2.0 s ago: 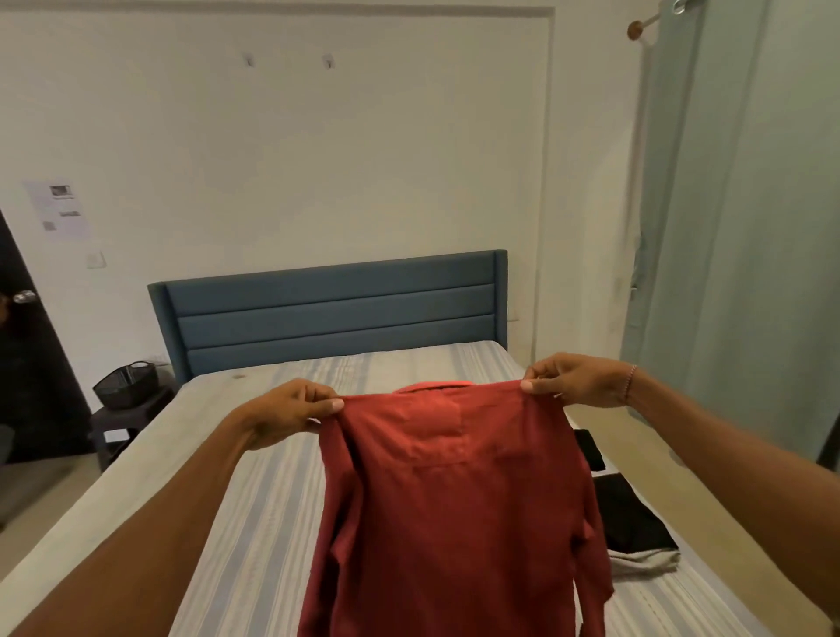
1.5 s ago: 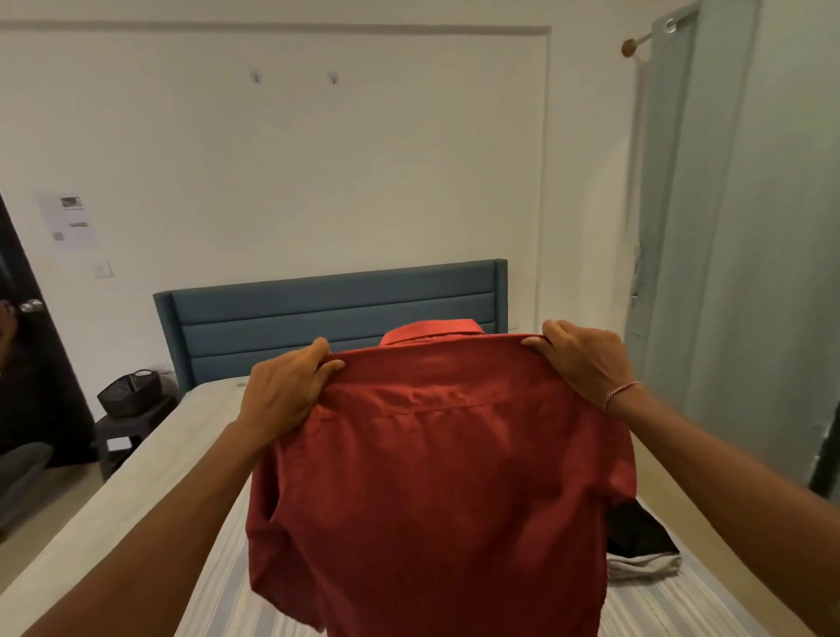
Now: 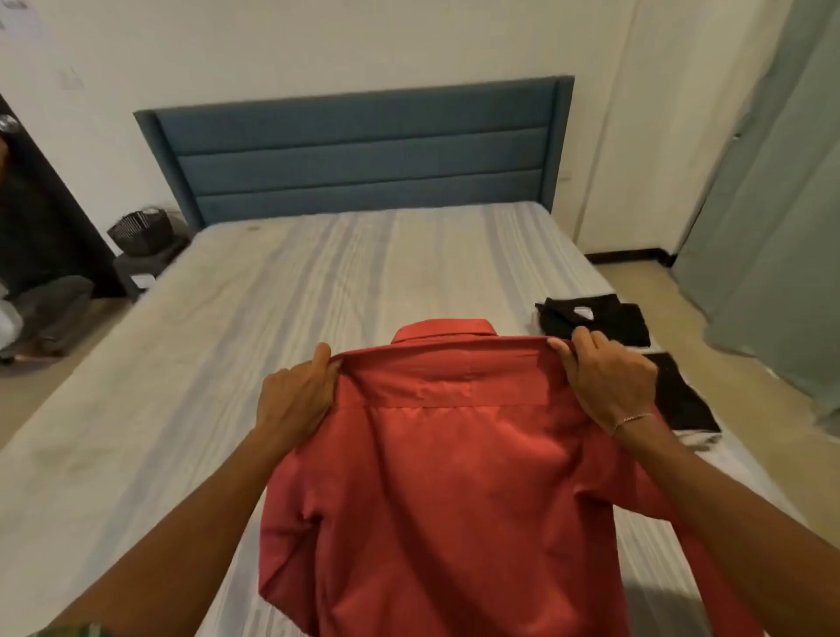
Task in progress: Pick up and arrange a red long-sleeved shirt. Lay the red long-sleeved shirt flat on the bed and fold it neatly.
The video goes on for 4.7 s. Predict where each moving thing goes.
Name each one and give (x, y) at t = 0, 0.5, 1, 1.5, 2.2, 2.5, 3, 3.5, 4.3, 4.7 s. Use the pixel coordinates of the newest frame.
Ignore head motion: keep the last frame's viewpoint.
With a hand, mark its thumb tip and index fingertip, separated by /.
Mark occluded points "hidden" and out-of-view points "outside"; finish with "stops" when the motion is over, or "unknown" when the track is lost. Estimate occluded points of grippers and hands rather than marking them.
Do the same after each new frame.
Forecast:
red long-sleeved shirt: (462, 525) (450, 489) (448, 455) (447, 463) (448, 496) (452, 500) (460, 512) (460, 524) (459, 534) (448, 542)
left hand: (336, 359)/(319, 366) (375, 385)/(361, 390) (379, 374)/(365, 381) (377, 392)/(363, 387) (509, 464)/(506, 445) (525, 477)/(509, 440) (537, 489)/(517, 451) (556, 624)/(535, 562) outside outside
right hand: (556, 337)/(585, 354) (500, 375)/(517, 384) (500, 366)/(513, 375) (498, 382)/(511, 391) (530, 478)/(545, 485) (556, 479)/(561, 488) (555, 533)/(571, 548) (577, 615)/outside outside/(506, 636) outside/(540, 622)

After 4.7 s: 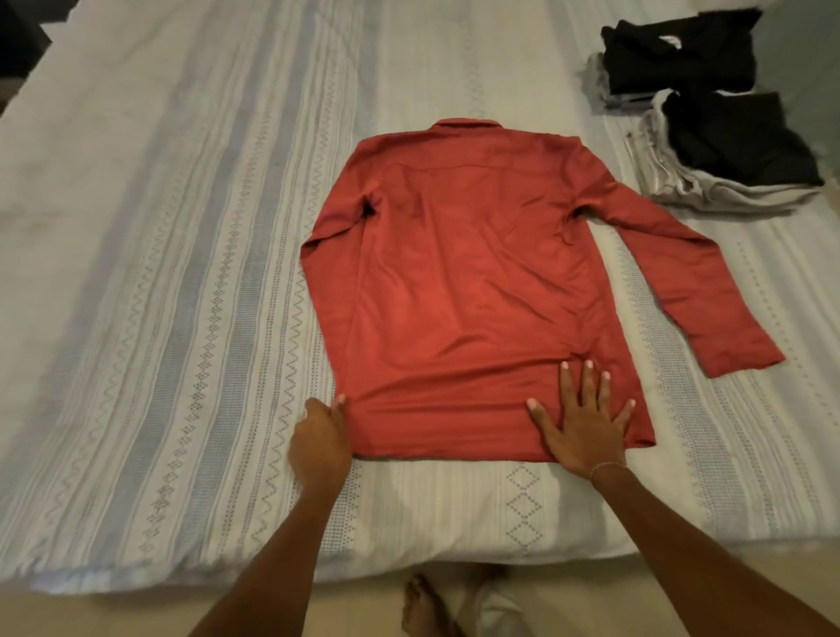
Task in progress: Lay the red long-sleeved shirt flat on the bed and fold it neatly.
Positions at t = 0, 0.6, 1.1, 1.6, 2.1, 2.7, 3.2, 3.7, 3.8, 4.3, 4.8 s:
red long-sleeved shirt: (475, 286) (477, 288) (477, 284) (461, 239) (443, 220) (469, 239) (454, 233) (462, 243) (465, 248) (466, 252) (473, 258)
left hand: (336, 396)/(327, 423) (336, 350)/(333, 369) (342, 283)/(324, 291) (270, 210)/(273, 214) (276, 210)/(254, 222) (346, 154)/(335, 157) (434, 162)/(427, 147) (435, 175)/(424, 138) (434, 172)/(421, 138) (407, 217)/(390, 189) (425, 257)/(407, 231)
right hand: (533, 401)/(568, 364) (529, 403)/(564, 367) (391, 264)/(396, 267) (317, 226)/(305, 215) (313, 213)/(300, 223) (378, 184)/(398, 160) (464, 149)/(472, 138) (496, 145)/(504, 131) (499, 144)/(507, 132) (514, 208)/(528, 186) (498, 250)/(510, 228)

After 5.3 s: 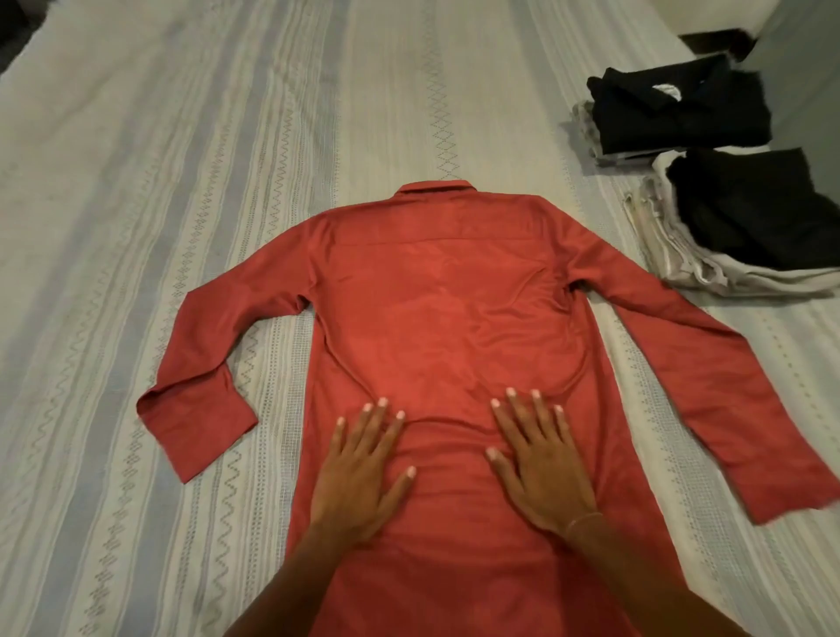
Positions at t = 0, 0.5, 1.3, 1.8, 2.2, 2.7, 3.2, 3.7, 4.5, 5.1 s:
red long-sleeved shirt: (459, 394) (459, 418) (465, 438) (480, 420) (473, 364) (552, 280) (488, 314) (480, 307) (476, 332) (479, 383)
left hand: (414, 466)/(398, 410) (406, 593)/(368, 516) outside/(393, 566) (592, 487)/(525, 394) (559, 296)/(553, 261) (563, 256)/(542, 227) (576, 243)/(547, 206) (597, 248)/(545, 208) (560, 219)/(537, 198) (573, 359)/(556, 332)
right hand: (495, 445)/(501, 397) (552, 552)/(566, 491) outside/(549, 559) (634, 436)/(649, 417) (685, 333)/(704, 322) (836, 170)/(835, 161) (622, 233)/(631, 184) (656, 193)/(660, 182) (604, 330)/(622, 354) (616, 460)/(633, 470)

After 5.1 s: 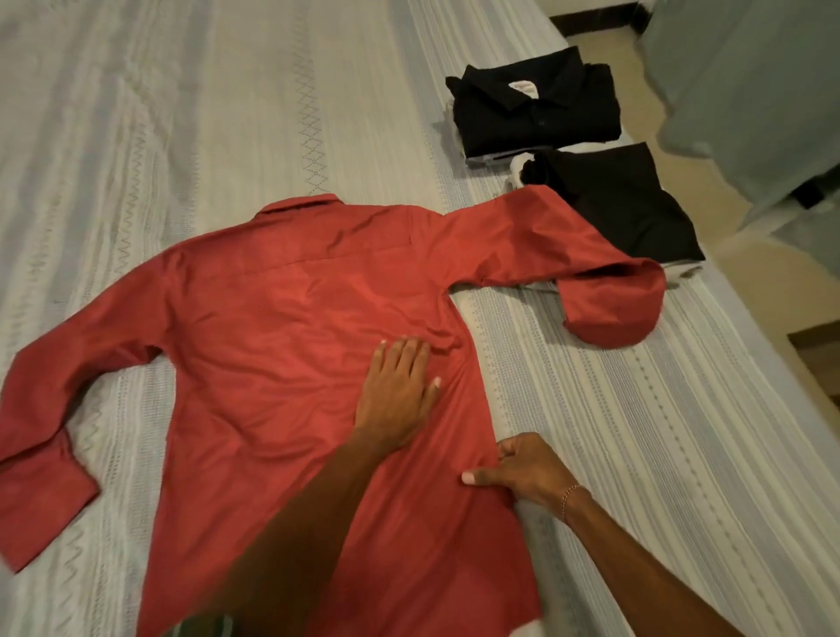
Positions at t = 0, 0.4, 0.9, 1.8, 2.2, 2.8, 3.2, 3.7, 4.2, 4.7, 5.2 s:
red long-sleeved shirt: (328, 420) (321, 457) (319, 467) (326, 436) (304, 455) (282, 468) (281, 452) (280, 452) (284, 395) (286, 391) (295, 393)
left hand: (434, 378)/(420, 349) (468, 519)/(450, 448) (486, 563)/(456, 478) (462, 370)/(470, 362) (378, 371)/(377, 375) (312, 395)/(322, 363) (379, 432)/(383, 385) (365, 367)/(354, 367) (361, 271)/(361, 311) (234, 293)/(234, 295) (188, 275)/(183, 268)
right hand: (459, 485)/(494, 482) (496, 542)/(507, 571) (512, 595)/(538, 605) (507, 586)/(502, 567) outside/(415, 560) (320, 616)/(344, 553) (319, 567)/(355, 493) (387, 416)/(407, 412) (414, 273)/(411, 285) (312, 322)/(308, 310) (300, 279)/(291, 271)

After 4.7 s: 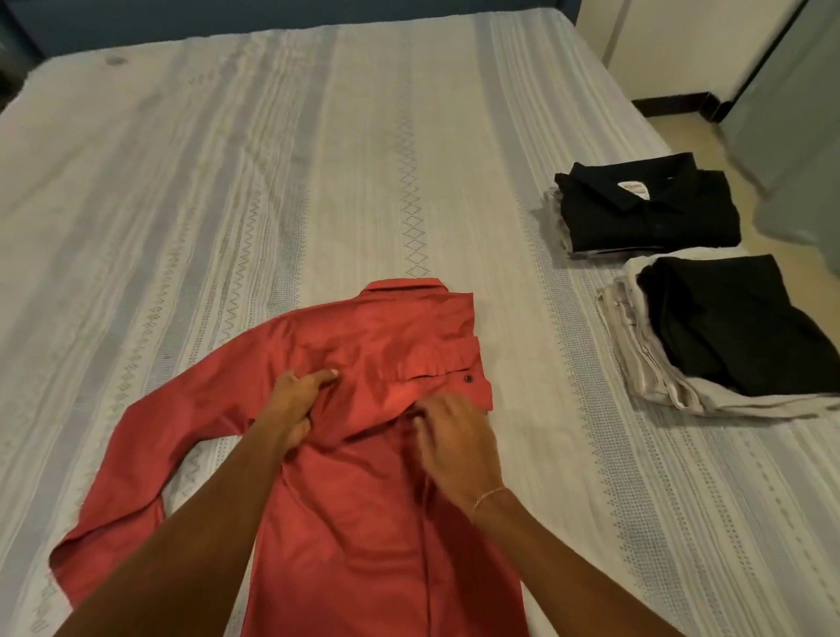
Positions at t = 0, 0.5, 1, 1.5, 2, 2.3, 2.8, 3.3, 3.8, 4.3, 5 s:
red long-sleeved shirt: (381, 486) (381, 481) (385, 455) (384, 451) (391, 442) (394, 445) (388, 498) (386, 564) (382, 613) (383, 596) (394, 490)
left hand: (342, 376)/(337, 375) (300, 354)/(295, 344) (477, 302)/(458, 294) (469, 291)/(450, 304) (471, 286)/(458, 294) (487, 327)/(473, 322) (476, 443)/(471, 400) outside/(460, 567) outside (409, 619)/(392, 601) (352, 377)/(343, 401)
right hand: (424, 422)/(419, 406) (418, 375)/(408, 365) (480, 390)/(483, 397) (480, 424)/(484, 425) (484, 420)/(487, 428) (484, 419)/(489, 427) (475, 467)/(499, 487) outside outside outside (373, 425)/(384, 400)

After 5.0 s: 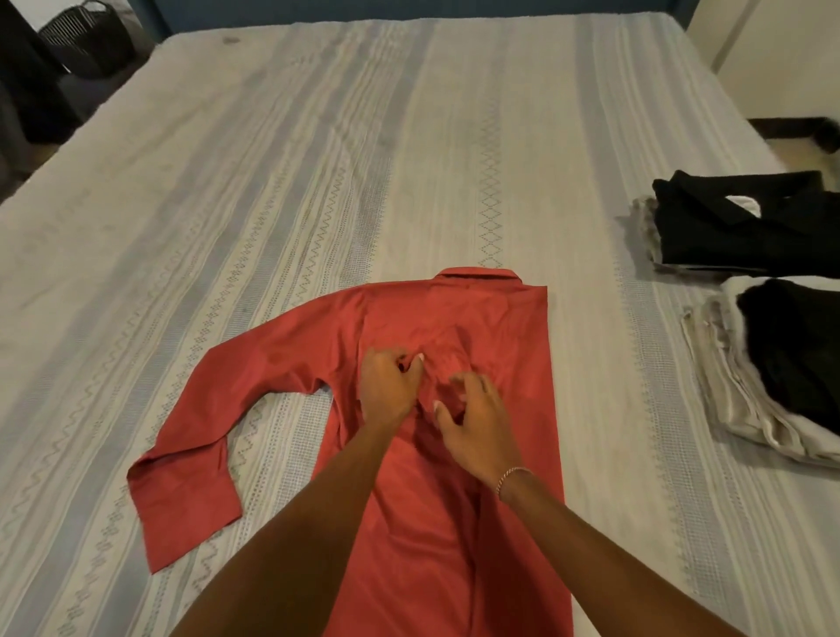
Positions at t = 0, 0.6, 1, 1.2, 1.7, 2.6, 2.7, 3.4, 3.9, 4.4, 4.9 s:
red long-sleeved shirt: (446, 473) (434, 519) (424, 595) (418, 606) (421, 602) (421, 583) (421, 585) (440, 485) (437, 456) (435, 454) (433, 499)
left hand: (418, 355)/(406, 376) (445, 412)/(463, 462) (487, 611)/(485, 593) outside outside outside outside (491, 440)/(495, 409) (514, 400)/(499, 359) (517, 406)/(496, 360) (356, 464)/(347, 431)
right hand: (435, 405)/(447, 382) (513, 456)/(498, 443) outside/(543, 629) outside outside outside outside (521, 484)/(517, 445) (519, 342)/(521, 323) (509, 324)/(530, 294) (429, 467)/(436, 433)

